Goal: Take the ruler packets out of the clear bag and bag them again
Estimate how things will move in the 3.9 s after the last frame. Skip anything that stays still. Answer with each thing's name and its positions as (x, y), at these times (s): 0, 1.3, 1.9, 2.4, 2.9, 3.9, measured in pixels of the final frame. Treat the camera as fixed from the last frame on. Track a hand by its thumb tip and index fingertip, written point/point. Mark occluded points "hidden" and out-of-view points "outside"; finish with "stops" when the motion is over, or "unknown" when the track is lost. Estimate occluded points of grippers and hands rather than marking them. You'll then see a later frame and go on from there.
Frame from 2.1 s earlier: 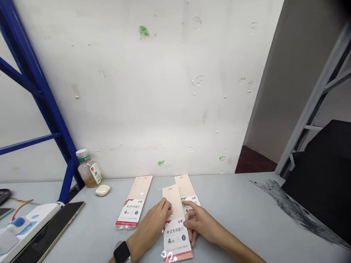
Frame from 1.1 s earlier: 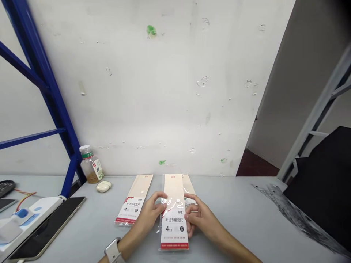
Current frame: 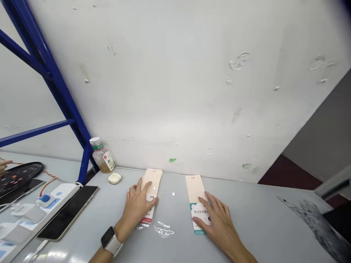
teal-labelled ruler packet: (198, 202) (206, 217) (198, 208) (198, 216) (196, 215) (182, 217)
red-labelled ruler packet: (150, 192) (141, 199) stops
clear plastic bag: (168, 205) (168, 205) (169, 209) (177, 220) (177, 222) (181, 218)
clear plastic bag: (150, 195) hidden (142, 201) stops
left hand: (153, 196)/(151, 184) (152, 191)/(155, 182) (172, 195)/(174, 199) (181, 204)/(180, 208) (181, 206)/(180, 209) (183, 205)/(183, 208)
right hand: (198, 216)/(199, 199) (208, 213)/(211, 216) (203, 201)/(203, 188) (202, 208)/(203, 193) (202, 207)/(200, 195) (189, 212)/(195, 208)

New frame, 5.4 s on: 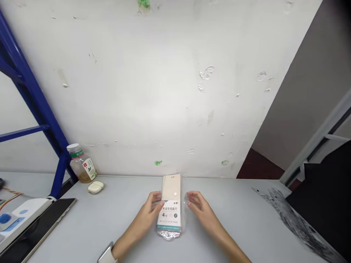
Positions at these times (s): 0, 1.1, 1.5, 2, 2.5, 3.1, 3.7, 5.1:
left hand: (163, 199)/(163, 194) (151, 199)/(154, 183) stops
right hand: (187, 201)/(187, 196) (192, 203)/(189, 185) stops

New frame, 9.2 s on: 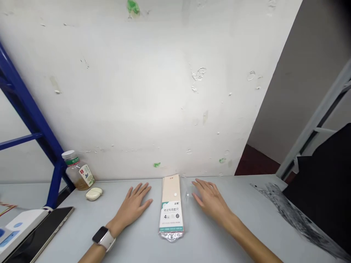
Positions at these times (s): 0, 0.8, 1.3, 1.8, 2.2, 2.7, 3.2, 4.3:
teal-labelled ruler packet: (171, 204) (169, 205) (181, 204) (199, 205) (194, 199) stops
red-labelled ruler packet: hidden hidden (168, 207) (168, 207) (168, 207) (169, 202) (168, 201) (193, 199)
clear plastic bag: (173, 206) (170, 206) (157, 211) (140, 212) (145, 195) (145, 195) (145, 195) hidden
clear plastic bag: hidden hidden hidden (170, 210) (170, 210) (172, 205) (171, 203) (150, 210)
left hand: (152, 200)/(152, 187) (159, 199)/(157, 206) (151, 201)/(153, 192) (136, 199)/(141, 196) (153, 202)/(157, 203) (161, 203)/(164, 204) (161, 202)/(162, 197) (150, 194)/(153, 192)
right hand: (194, 194)/(191, 185) (180, 203)/(181, 209) (188, 202)/(188, 186) (208, 202)/(202, 195) (191, 201)/(187, 201) (180, 207)/(179, 209) (186, 201)/(186, 207) (198, 195)/(199, 184)

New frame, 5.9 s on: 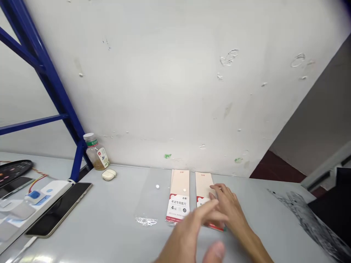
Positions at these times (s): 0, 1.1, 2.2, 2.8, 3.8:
red-labelled ruler packet: (205, 196) (206, 188) hidden hidden hidden
red-labelled ruler packet: (179, 196) (180, 196) (207, 198) (205, 191) (207, 189)
clear plastic bag: (179, 198) (181, 198) (155, 192) (156, 192) (156, 183)
left hand: (197, 233)/(197, 206) (172, 194)/(173, 190) (148, 185)/(151, 181) (153, 185)/(155, 178) (170, 205)/(174, 198)
right hand: (211, 194)/(207, 189) (191, 196)/(190, 201) (217, 197)/(224, 205) (198, 203)/(200, 188) (190, 201)/(187, 199)

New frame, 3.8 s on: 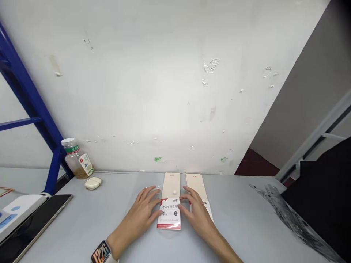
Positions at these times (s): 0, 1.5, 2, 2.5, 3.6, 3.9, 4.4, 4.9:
red-labelled ruler packet: (171, 201) (196, 199) (187, 199) (185, 200) (182, 200) stops
clear plastic bag: (171, 204) (142, 204) (157, 204) (160, 203) (161, 200) stops
left hand: (160, 210)/(165, 203) (138, 187)/(138, 185) (150, 192)/(150, 188) (150, 196)/(150, 187) (157, 207)/(157, 186) (154, 202)/(155, 186) (156, 203)/(156, 185) (158, 205)/(158, 185)
right hand: (180, 204)/(178, 202) (207, 191)/(208, 191) (198, 191)/(196, 191) (195, 191)/(191, 191) (184, 205)/(184, 187) (183, 204)/(182, 186) (183, 209)/(182, 186) (182, 214)/(180, 190)

